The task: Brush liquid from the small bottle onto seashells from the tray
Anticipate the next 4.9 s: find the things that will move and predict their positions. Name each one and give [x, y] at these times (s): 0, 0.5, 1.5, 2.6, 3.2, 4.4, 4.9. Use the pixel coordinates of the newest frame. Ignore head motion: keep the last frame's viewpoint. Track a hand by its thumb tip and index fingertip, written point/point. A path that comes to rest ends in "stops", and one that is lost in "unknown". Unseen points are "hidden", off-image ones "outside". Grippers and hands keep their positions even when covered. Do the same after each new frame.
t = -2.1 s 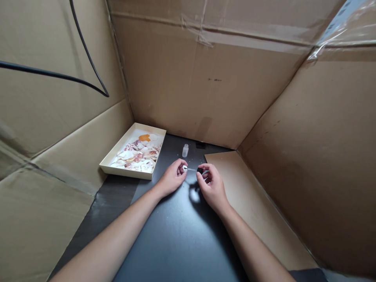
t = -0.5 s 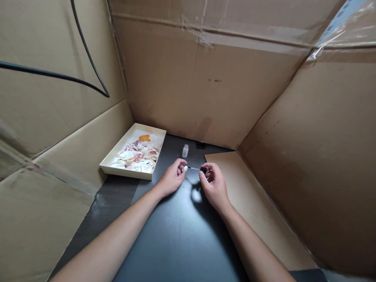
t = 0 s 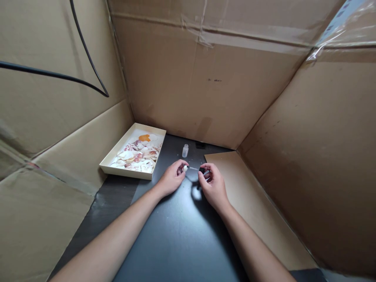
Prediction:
right hand: [200, 172]/[200, 168] [198, 171]/[198, 167] [195, 170]/[194, 165] stops

